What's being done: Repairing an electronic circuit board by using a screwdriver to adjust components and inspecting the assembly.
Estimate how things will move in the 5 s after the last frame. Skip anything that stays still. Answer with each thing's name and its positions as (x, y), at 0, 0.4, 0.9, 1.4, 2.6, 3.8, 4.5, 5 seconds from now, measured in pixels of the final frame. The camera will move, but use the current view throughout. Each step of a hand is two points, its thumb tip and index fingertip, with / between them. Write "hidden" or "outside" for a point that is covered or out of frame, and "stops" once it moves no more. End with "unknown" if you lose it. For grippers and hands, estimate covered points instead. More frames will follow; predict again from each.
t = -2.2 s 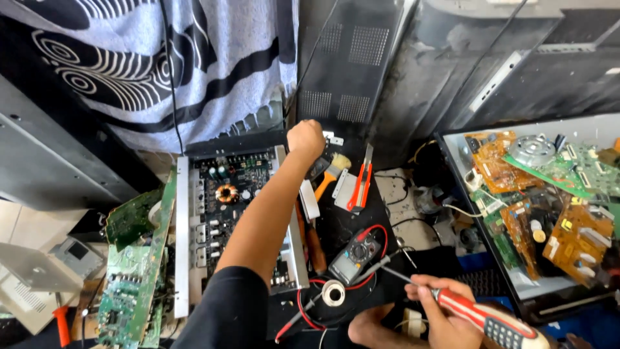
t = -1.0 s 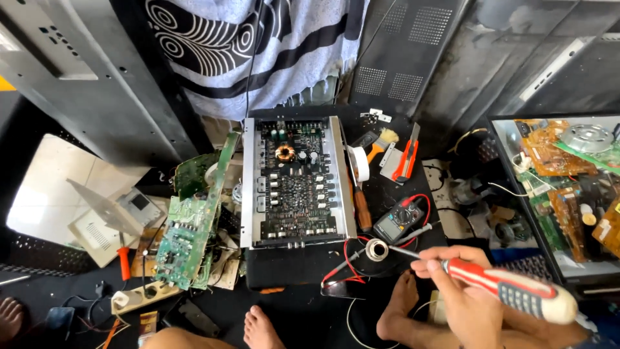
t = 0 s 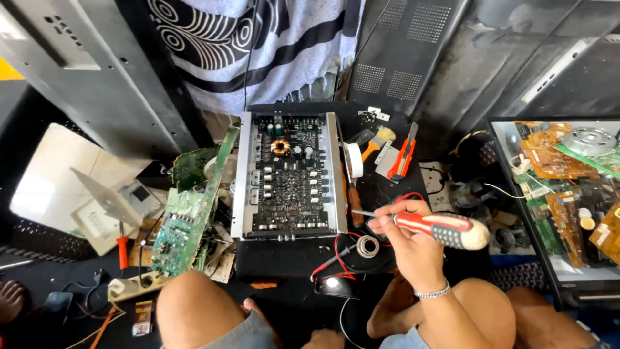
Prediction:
red and white flag-pattern screwdriver: (418, 224) (357, 174) (316, 179) (269, 132) (242, 132) (231, 135) (237, 128) (233, 133)
right hand: (384, 216)/(388, 211) (329, 184)/(335, 177) (301, 182)/(305, 181) (255, 138)/(261, 140) (225, 138)/(244, 136) (217, 119)/(220, 102) (227, 104)/(245, 116) (228, 133)/(243, 123)

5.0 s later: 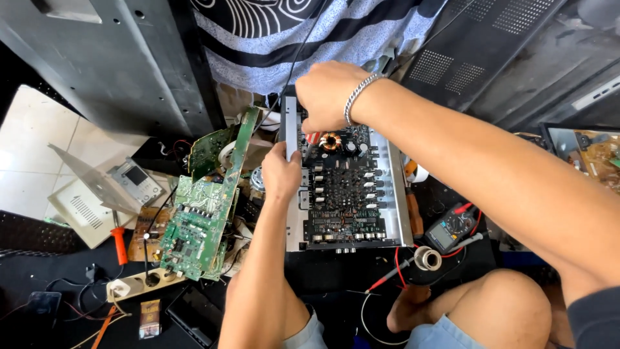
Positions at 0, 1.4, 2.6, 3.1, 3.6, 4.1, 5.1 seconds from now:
red and white flag-pattern screwdriver: (314, 134) (300, 138) (296, 145) (369, 190) (556, 194) (581, 200) hidden
left hand: (295, 155)/(295, 153) (311, 146)/(300, 151) (276, 148)/(266, 137) (295, 156)/(293, 152) (384, 125)/(382, 122) (413, 101)/(412, 103) (231, 85)/(172, 49)
right hand: (305, 132)/(332, 122) (274, 129)/(282, 97) (297, 153)/(295, 158) (366, 192)/(371, 182) (529, 157)/(534, 158) (562, 165)/(570, 163) unknown

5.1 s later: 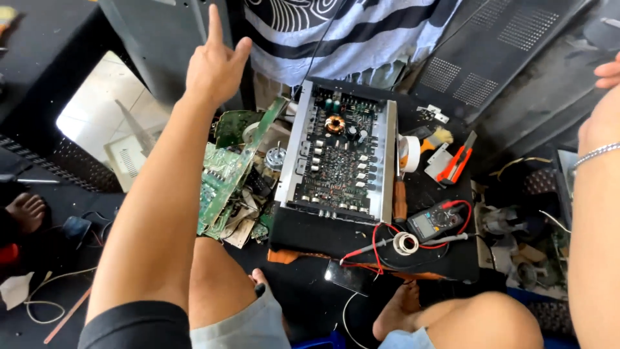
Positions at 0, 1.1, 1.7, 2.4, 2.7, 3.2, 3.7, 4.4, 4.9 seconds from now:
red and white flag-pattern screwdriver: hidden (577, 113) (470, 96) (330, 78) (330, 74) (327, 78) (330, 80) (323, 77) (310, 78)
left hand: (243, 39)/(206, 6) (326, 34)/(300, 15) (317, 96)/(301, 63) (321, 112)/(316, 110) (325, 106)/(317, 112) (324, 105)/(318, 115) (324, 107)/(317, 117) (298, 107)/(298, 103) (295, 109)/(296, 100)

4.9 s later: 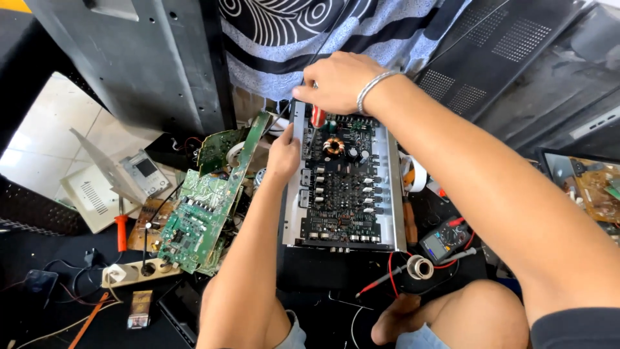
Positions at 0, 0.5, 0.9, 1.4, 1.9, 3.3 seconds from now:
red and white flag-pattern screwdriver: (318, 114) (309, 119) (310, 109) (297, 104) (317, 108) (321, 118)
left hand: (293, 138)/(291, 125) (312, 135)/(312, 135) (315, 133)/(306, 138) (308, 133)/(305, 128) (321, 135)/(309, 135) (323, 152)/(305, 141)
right hand: (301, 90)/(319, 102) (278, 94)/(290, 69) (407, 17)/(440, 19) (551, 87)/(585, 39) outside (328, 104)/(321, 82)

